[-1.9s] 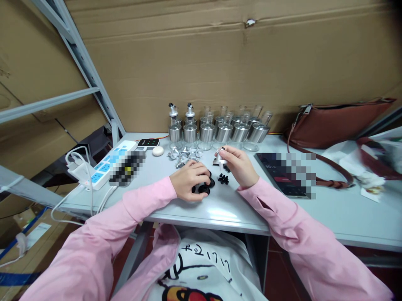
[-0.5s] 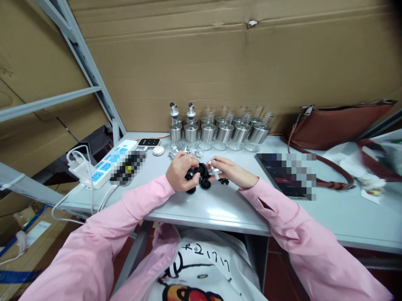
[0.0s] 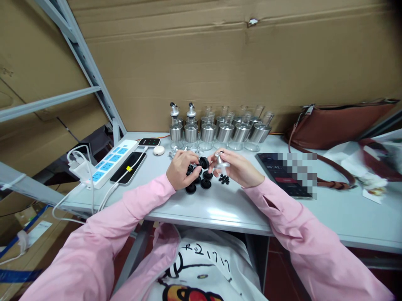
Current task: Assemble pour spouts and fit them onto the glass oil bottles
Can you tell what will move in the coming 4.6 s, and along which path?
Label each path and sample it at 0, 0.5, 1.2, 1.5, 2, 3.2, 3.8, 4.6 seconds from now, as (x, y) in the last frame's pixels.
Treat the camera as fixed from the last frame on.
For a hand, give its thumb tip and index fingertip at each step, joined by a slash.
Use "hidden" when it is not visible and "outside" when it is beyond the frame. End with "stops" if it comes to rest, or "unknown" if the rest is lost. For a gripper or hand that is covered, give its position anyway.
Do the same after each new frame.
silver pour spout: (220, 163) (220, 163) (222, 160) (226, 159) (214, 155) (211, 163) (209, 165) (206, 161)
left hand: (200, 167)/(198, 166) (201, 166)/(200, 167) (201, 167)/(204, 167) (202, 168)/(203, 170) (201, 163)/(199, 164) (200, 174)/(211, 160) (199, 174)/(208, 163) (208, 175)/(207, 158)
right hand: (218, 155)/(215, 160) (220, 156)/(216, 159) (222, 153)/(220, 158) (224, 148)/(222, 154) (221, 150)/(221, 155) (214, 160)/(215, 162) (213, 162)/(216, 164) (210, 172)/(208, 162)

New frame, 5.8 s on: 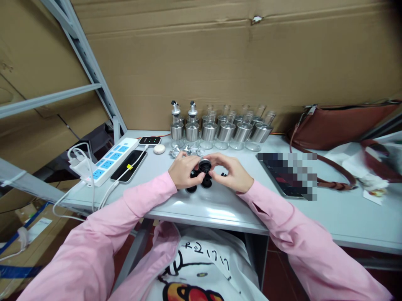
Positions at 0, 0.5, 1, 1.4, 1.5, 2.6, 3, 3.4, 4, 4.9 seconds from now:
small black spout lever: hidden hidden hidden hidden hidden hidden hidden hidden (220, 162) (207, 165)
left hand: (203, 174)/(196, 171) (201, 175)/(195, 172) (201, 176)/(194, 173) (200, 177)/(194, 174) (201, 176)/(194, 174) (201, 173)/(198, 171) (206, 172)/(206, 159) (207, 176)/(212, 164) (201, 170)/(208, 165) (197, 169)/(198, 167)
right hand: (210, 173)/(204, 160) (209, 174)/(207, 164) (209, 175)/(208, 166) (209, 176)/(209, 168) (209, 176)/(209, 168) (209, 174)/(212, 168) (209, 169)/(213, 165) (210, 168)/(211, 168) (216, 163)/(216, 162) (212, 164)/(211, 165)

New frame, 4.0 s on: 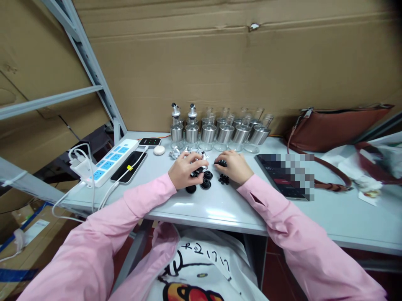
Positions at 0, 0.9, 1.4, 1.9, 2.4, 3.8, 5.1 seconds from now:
silver pour spout: (203, 160) (201, 162) (202, 165) (202, 164) (204, 168) (204, 173) (206, 167)
small black spout lever: (219, 163) (206, 166) (206, 168) (205, 166) (206, 170) (202, 176) (209, 167)
left hand: (200, 171)/(207, 166) (197, 170)/(197, 168) (206, 170)/(197, 170) (207, 170)/(197, 169) (209, 182)/(198, 172) (206, 179)/(198, 175) (202, 175)/(202, 169)
right hand: (215, 164)/(215, 163) (212, 165)/(210, 166) (211, 168)/(210, 164) (208, 168)/(212, 163) (211, 170)/(212, 164) (209, 175)/(211, 170) (212, 166)/(213, 161)

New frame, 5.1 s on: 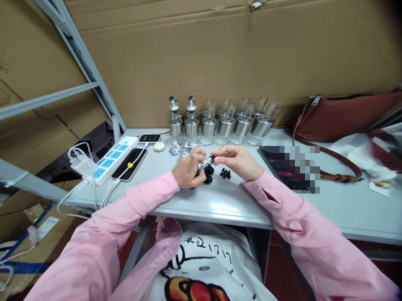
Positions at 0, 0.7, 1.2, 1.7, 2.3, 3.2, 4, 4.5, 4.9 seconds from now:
silver pour spout: (206, 161) (205, 162) (205, 161) (203, 158) (210, 155) (208, 157) (226, 138) (231, 134) (242, 129)
black round stopper: hidden hidden hidden (195, 158) (201, 156) (203, 163) (219, 141) (223, 138) (234, 133)
glass oil bottle with steel sleeve: (208, 128) (208, 128) (208, 128) (208, 128) (208, 128) (208, 128) (209, 127) (212, 125) (212, 154)
left hand: (203, 171)/(203, 164) (197, 168)/(208, 160) (209, 171)/(208, 156) (208, 166)/(201, 157) (204, 165)/(204, 151) (211, 169)/(206, 155) (209, 113)/(215, 97) (210, 114)/(213, 109) (206, 125)/(206, 116)
right hand: (212, 161)/(213, 156) (214, 162)/(212, 156) (215, 161)/(213, 157) (213, 161)/(212, 156) (219, 153)/(214, 151) (212, 164)/(213, 148) (230, 140)/(234, 133) (235, 136)/(238, 128) (247, 128)/(249, 122)

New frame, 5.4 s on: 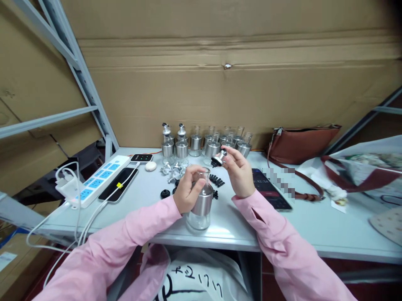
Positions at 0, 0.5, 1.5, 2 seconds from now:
silver pour spout: (220, 156) (222, 155) (205, 167) (204, 167)
black round stopper: (215, 162) (216, 162) (203, 174) (203, 174)
left hand: (203, 181)/(205, 172) (211, 188)/(207, 168) (209, 186)/(205, 158) (209, 186)/(206, 159)
right hand: (225, 156)/(223, 147) (225, 156)/(222, 140) (210, 167)/(201, 157) (210, 168)/(200, 158)

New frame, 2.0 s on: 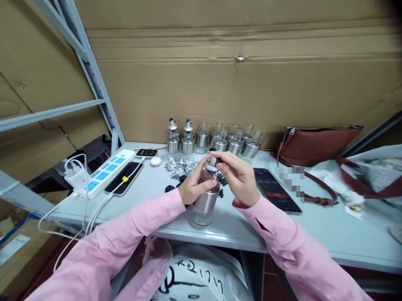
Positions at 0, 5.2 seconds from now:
silver pour spout: (212, 164) (207, 126)
glass oil bottle with steel sleeve: (205, 200) (204, 147)
right hand: (218, 164)/(208, 154) (222, 170)/(224, 171)

